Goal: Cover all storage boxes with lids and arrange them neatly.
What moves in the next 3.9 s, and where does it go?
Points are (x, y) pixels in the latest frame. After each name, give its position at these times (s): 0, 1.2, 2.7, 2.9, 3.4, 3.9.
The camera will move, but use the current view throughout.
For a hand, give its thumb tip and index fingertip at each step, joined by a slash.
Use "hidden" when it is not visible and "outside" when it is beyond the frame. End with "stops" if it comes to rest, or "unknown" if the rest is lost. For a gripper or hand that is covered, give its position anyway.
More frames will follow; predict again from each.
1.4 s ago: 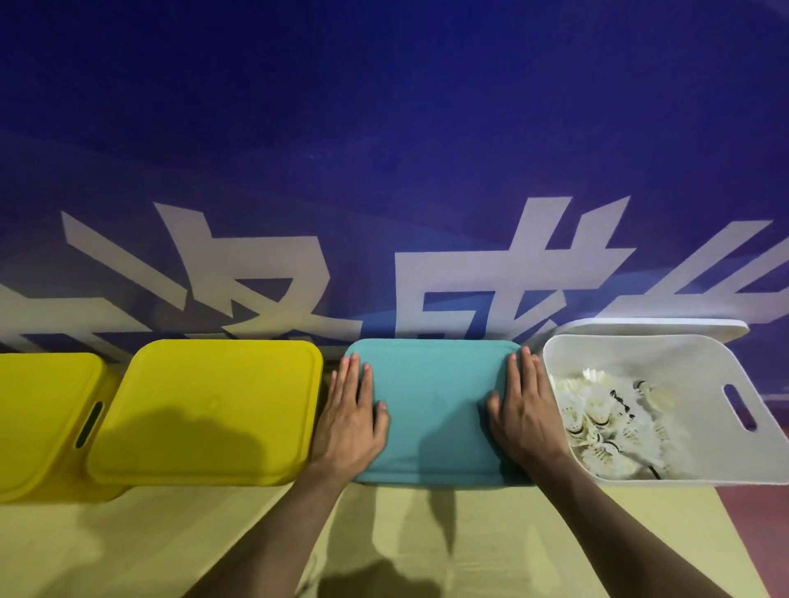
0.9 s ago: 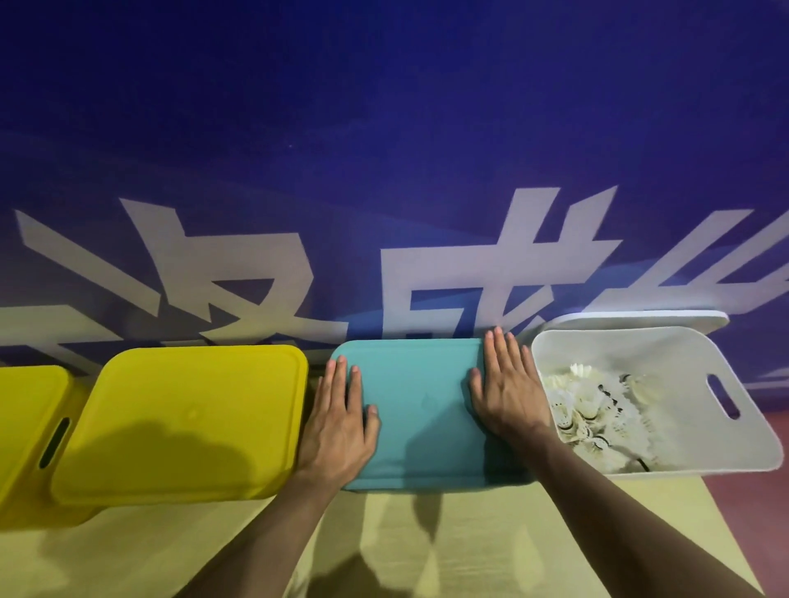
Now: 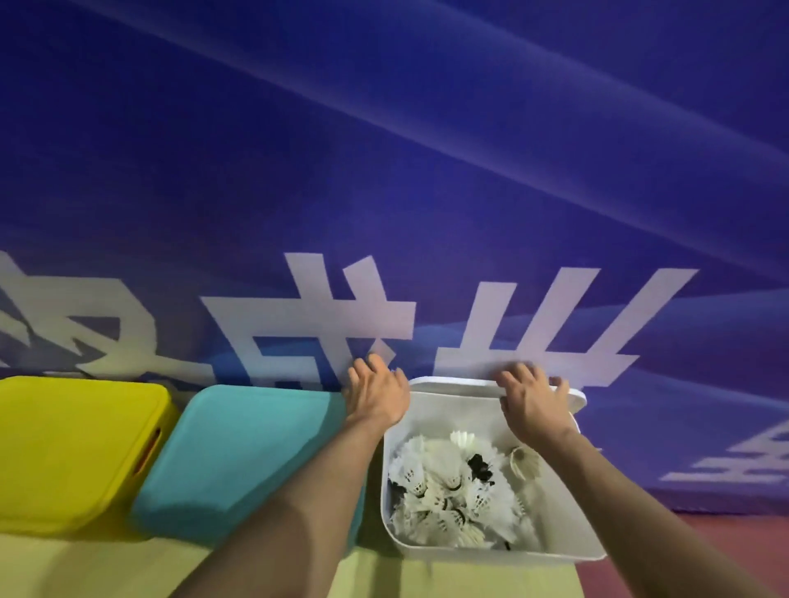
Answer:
white plastic lid: (491, 388) (505, 473) (491, 471) (483, 471) (489, 481) (486, 478)
left hand: (397, 373)/(376, 366) outside/(423, 487) (423, 524)/(413, 448) (421, 527)/(408, 448) (426, 560)/(437, 468) (441, 542)/(428, 454)
right hand: (512, 398)/(502, 382) (525, 540)/(499, 517) (581, 483)/(581, 508) (578, 477)/(570, 494) (591, 508)/(574, 506) (580, 486)/(578, 500)

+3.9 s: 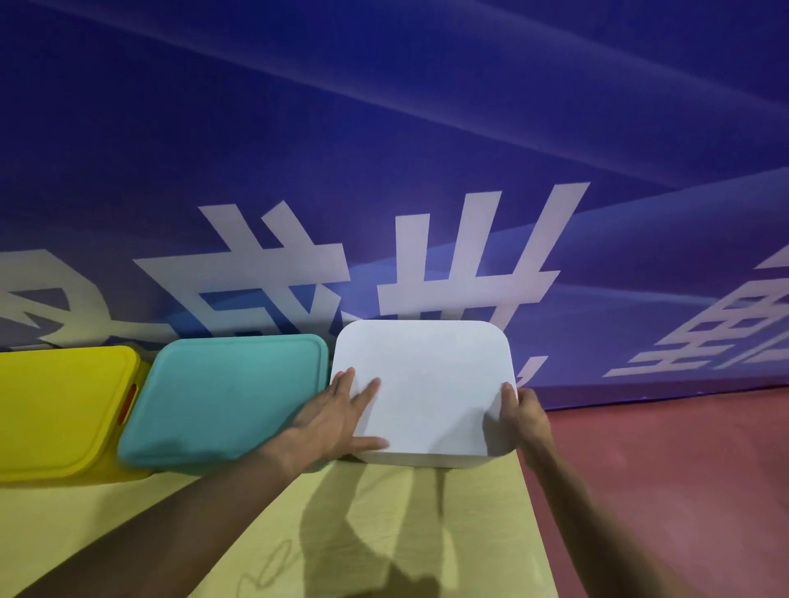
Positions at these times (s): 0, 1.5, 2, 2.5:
left hand: (386, 441)/(375, 374) (350, 381)/(353, 315) (366, 349)/(357, 319) (359, 348)/(352, 325)
right hand: (508, 384)/(509, 397) (490, 311)/(481, 320) stops

